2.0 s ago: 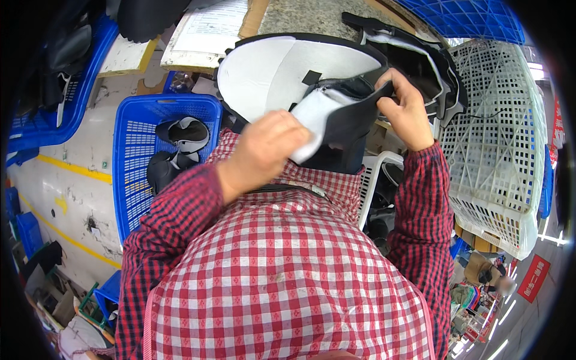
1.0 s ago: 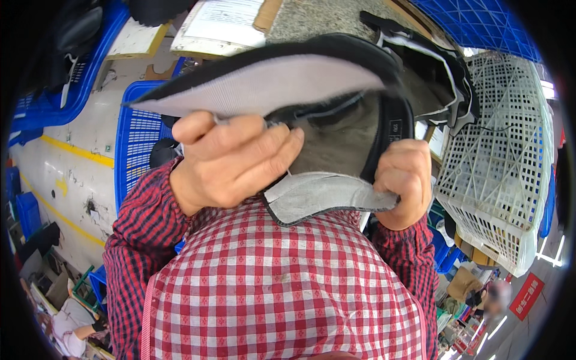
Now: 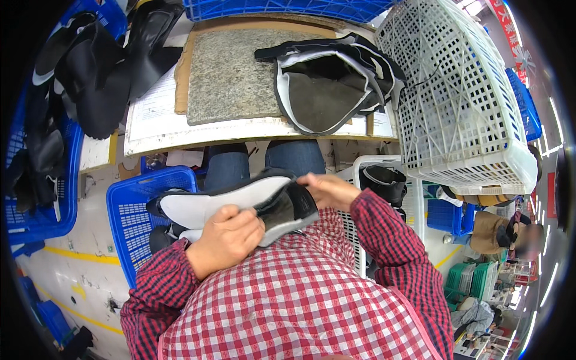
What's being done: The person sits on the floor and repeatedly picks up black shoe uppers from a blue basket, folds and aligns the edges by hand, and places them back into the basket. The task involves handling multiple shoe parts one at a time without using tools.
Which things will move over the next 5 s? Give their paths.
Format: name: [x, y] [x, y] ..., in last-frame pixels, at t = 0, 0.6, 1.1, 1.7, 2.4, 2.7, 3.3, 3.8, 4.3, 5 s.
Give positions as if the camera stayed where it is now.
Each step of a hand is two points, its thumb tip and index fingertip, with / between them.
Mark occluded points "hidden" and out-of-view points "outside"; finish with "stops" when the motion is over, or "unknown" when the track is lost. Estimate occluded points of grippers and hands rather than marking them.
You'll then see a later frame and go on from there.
black leather shoe upper: [248, 207] [254, 184] [248, 165] [249, 168] [252, 155] [226, 183] [196, 189] [250, 156] [252, 179] [258, 201]
left hand: [255, 232]/[259, 227] [246, 233]/[251, 220] [258, 235]/[266, 219] [249, 209]/[250, 193] [238, 207]/[254, 184] [239, 221]/[241, 211] [246, 202]/[245, 197] [250, 186]/[239, 142] [243, 189]/[252, 176] [255, 191]/[258, 180]
right hand: [305, 173]/[297, 180] [258, 126]/[258, 129] [282, 80]/[274, 95] [277, 139]/[257, 115] [304, 123]/[286, 105] [291, 150]/[282, 128] [258, 201]/[258, 187] [277, 166]/[283, 157] [257, 199]/[255, 198] [269, 209]/[268, 200]

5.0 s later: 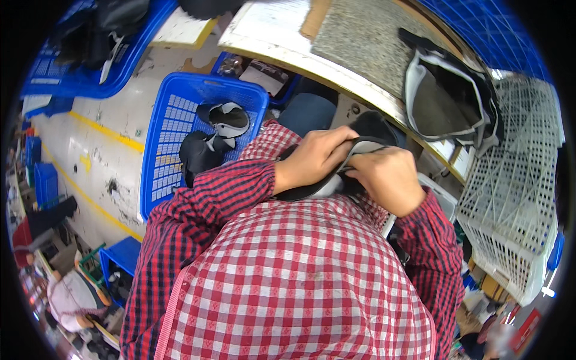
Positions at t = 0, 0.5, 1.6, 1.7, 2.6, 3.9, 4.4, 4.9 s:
black leather shoe upper: [347, 162] [351, 164] [326, 154] [326, 146] [326, 156] [335, 158] [327, 158] [324, 157]
left hand: [348, 150]/[357, 143] [355, 140]/[353, 135] [317, 189]/[334, 184] [297, 178]/[313, 171] [333, 124]/[329, 128] [326, 126]/[322, 128] [321, 134]/[314, 126] [318, 133]/[305, 134]
right hand: [354, 175]/[357, 166] [354, 179]/[378, 189] [347, 144]/[337, 140] [342, 142]/[333, 139] [346, 156]/[344, 146] [340, 130]/[343, 118] [334, 133]/[338, 132] [334, 129]/[336, 128]

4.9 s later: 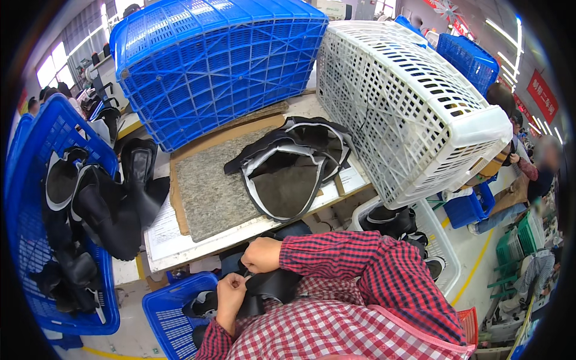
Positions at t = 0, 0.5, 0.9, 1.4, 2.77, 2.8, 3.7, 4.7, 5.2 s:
left hand: [249, 277]/[244, 283] [248, 278]/[245, 281] [248, 287]/[244, 290] [253, 276]/[256, 275] [251, 279]/[255, 269] [250, 279]/[255, 269] [252, 277]/[258, 272] [263, 283]/[265, 274] [268, 280]/[268, 274]
right hand: [252, 267]/[253, 265] [254, 269]/[255, 268] [254, 270]/[254, 268] [257, 267]/[254, 260] [270, 274]/[265, 267] [271, 275]/[265, 267] [268, 274]/[264, 264] [276, 273]/[272, 251] [275, 261]/[278, 252]

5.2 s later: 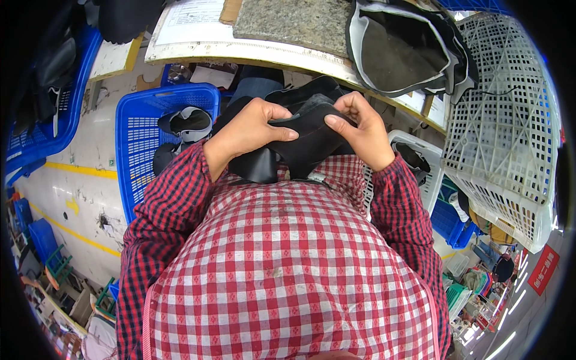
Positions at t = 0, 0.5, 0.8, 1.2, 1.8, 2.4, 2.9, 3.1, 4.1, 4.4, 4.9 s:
black leather shoe upper: [292, 135] [297, 133] [301, 133] [303, 134] [298, 138] [304, 139] outside outside outside outside [245, 9]
left hand: [296, 137]/[299, 129] [305, 110]/[309, 108] [304, 113]/[307, 110] [305, 115]/[309, 113] [300, 131]/[295, 128] [261, 116]/[255, 105] [233, 50]/[214, 4] [206, 34]/[193, 0] [118, 73]/[103, 27] [113, 90]/[99, 31] [195, 74]/[202, 13]
right hand: [323, 122]/[332, 112] [326, 124]/[340, 106] [326, 126]/[340, 106] [327, 126]/[330, 109] [316, 125]/[328, 123] [338, 128]/[353, 115] [257, 78]/[259, 40] [275, 74]/[275, 52] [258, 173]/[245, 169] [254, 173]/[244, 166] [283, 36]/[288, 37]

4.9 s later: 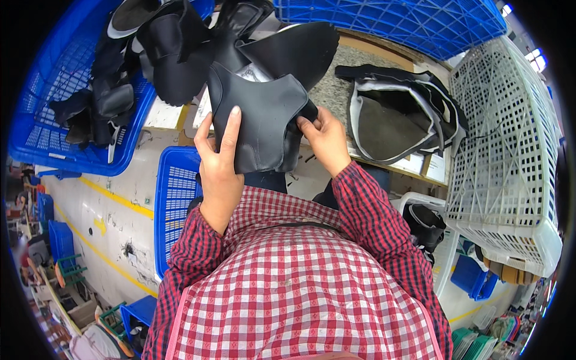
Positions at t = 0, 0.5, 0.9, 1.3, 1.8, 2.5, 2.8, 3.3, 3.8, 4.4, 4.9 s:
black leather shoe upper: [265, 108] [295, 110] [269, 164] [277, 194] [283, 203] [299, 84] [265, 82] outside outside stops
black leather shoe upper: [389, 115] [389, 115] [389, 115] [389, 115] [389, 115] [389, 115] [389, 115] [389, 115] [352, 88] [332, 107] [349, 113]
left hand: [233, 149]/[238, 109] [270, 170]/[268, 127] [266, 177]/[270, 153] [285, 166]/[284, 159] [285, 169]/[284, 163] [273, 148]/[242, 105] [206, 97]/[212, 59] [143, 17]/outside [337, 51]/[323, 37] [342, 117]/[353, 91] [299, 139]/[305, 130]
right hand: [298, 120]/[303, 120] [334, 112]/[336, 128] [305, 146]/[313, 143] [294, 163]/[302, 159] [302, 155]/[311, 159] [316, 115]/[324, 123] [309, 137]/[308, 132] [416, 131]/[438, 116] [364, 125]/[360, 115] [388, 180]/[412, 163] [445, 127]/[433, 129]

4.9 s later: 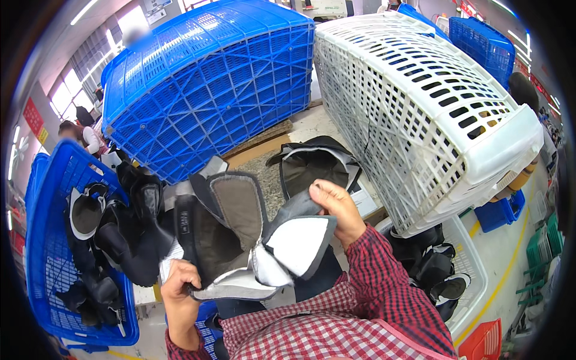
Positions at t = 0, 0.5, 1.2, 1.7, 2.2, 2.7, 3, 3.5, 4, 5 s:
black leather shoe upper: [245, 236] [222, 223] [237, 220] [230, 224] [234, 231] [239, 237] [242, 241] [244, 236] [226, 191] [247, 244]
left hand: [208, 286]/[201, 283] [212, 273]/[202, 262] [216, 280]/[218, 272] [216, 274]/[215, 268] [222, 273]/[218, 270] [240, 284]/[236, 273] [241, 286]/[238, 277] [230, 285]/[230, 276] [283, 312]/[274, 299] [245, 301]/[242, 298]
right hand: [306, 191]/[299, 202] [311, 261]/[271, 267] [306, 202]/[291, 197] [252, 239]/[234, 228] [254, 247]/[246, 244] [263, 269]/[259, 266] [268, 269]/[264, 267] [268, 266]/[265, 263] [246, 208]/[243, 202] [271, 278]/[256, 267]

